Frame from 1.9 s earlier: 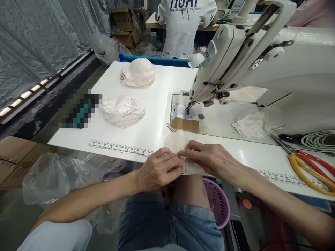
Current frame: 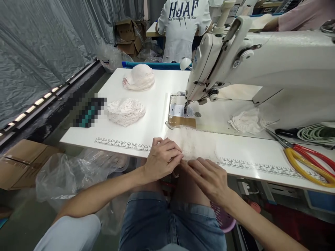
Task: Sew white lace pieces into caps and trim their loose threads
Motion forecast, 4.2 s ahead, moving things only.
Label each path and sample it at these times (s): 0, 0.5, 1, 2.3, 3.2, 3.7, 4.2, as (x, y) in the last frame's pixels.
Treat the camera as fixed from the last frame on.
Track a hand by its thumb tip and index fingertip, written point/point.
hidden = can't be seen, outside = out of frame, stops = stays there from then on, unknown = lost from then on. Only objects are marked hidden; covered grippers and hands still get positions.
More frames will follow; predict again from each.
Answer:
white lace piece with sheer mesh: (192, 144) (192, 145) (191, 147) (192, 146) (194, 156) (187, 135) (188, 135)
left hand: (183, 154)/(182, 158) (184, 154)/(182, 158) (182, 157)/(182, 159) (180, 160)/(181, 163) (179, 160)/(182, 162) (183, 148)/(184, 148) (179, 148)/(182, 150)

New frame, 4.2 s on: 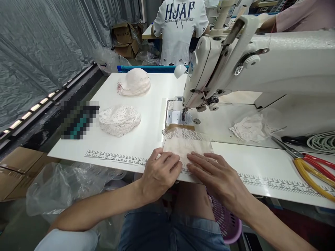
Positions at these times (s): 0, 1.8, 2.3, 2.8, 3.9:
white lace piece with sheer mesh: (186, 146) (178, 143) (179, 112) (178, 109) (179, 101)
left hand: (177, 163)/(181, 164) (180, 169)/(179, 157) (186, 129)/(181, 122) (183, 128)/(184, 120) (172, 103)/(169, 111)
right hand: (202, 171)/(188, 167) (188, 142)/(184, 132) unknown

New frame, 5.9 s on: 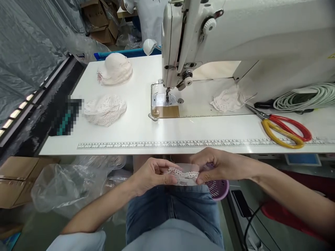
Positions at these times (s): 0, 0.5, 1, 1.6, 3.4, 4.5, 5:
white lace piece with sheer mesh: (183, 174) (181, 188) (177, 192) (176, 190) (160, 169) (161, 183) (157, 189)
left hand: (180, 180)/(181, 171) (171, 186)/(173, 181) (167, 180)/(166, 181) (161, 180)/(163, 179) (159, 173)/(163, 170) (158, 180)/(156, 181) (154, 188)/(152, 185)
right hand: (198, 183)/(197, 185) (198, 201)/(199, 204) (196, 203)/(195, 204) (191, 201)/(191, 204) unknown

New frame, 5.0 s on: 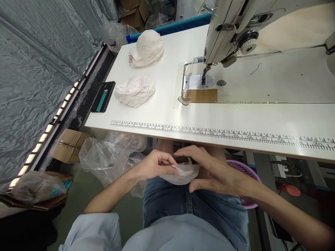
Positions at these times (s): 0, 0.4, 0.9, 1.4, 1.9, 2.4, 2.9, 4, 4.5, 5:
white lace piece with sheer mesh: (182, 174) (164, 163) (180, 171) (179, 170) (179, 173) (183, 174) (184, 174) (186, 177) (184, 179) (183, 178)
left hand: (180, 172)/(177, 170) (172, 157)/(167, 160) (177, 171)/(176, 158) (175, 161)/(174, 169) (177, 166)/(178, 171) (173, 170)/(177, 174) (173, 178)/(177, 174) (181, 183)/(182, 180) (181, 184)/(182, 180) (181, 181)/(180, 181)
right hand: (188, 181)/(179, 157) (172, 175)/(171, 160) (179, 165)/(182, 172) (181, 169)/(188, 173) (183, 172)/(185, 173) (190, 170)/(192, 171) (190, 170)/(193, 171) (185, 179)/(188, 180) (185, 180)/(187, 178) (183, 183)/(184, 179)

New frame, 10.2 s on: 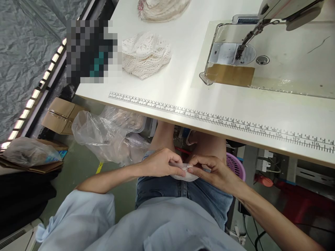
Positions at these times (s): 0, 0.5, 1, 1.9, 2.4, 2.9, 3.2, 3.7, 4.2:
white lace piece with sheer mesh: (186, 172) (186, 170) (187, 172) (194, 173) (191, 171) (191, 173) (192, 172) (193, 173) (195, 171)
left hand: (187, 176)/(181, 173) (188, 175)/(186, 172) (191, 177)/(189, 171) (190, 179)/(190, 176) (183, 175)/(184, 173) (183, 171)/(184, 173) (182, 173)/(187, 173) (189, 176)/(189, 175) (180, 174)/(184, 169)
right hand: (189, 169)/(187, 173) (189, 170)/(190, 175) (189, 170)/(190, 175) (198, 171)/(200, 173) (199, 174)/(198, 174) (200, 175)/(200, 174) (199, 173)/(201, 174) (199, 173)/(201, 175) (205, 168)/(212, 171)

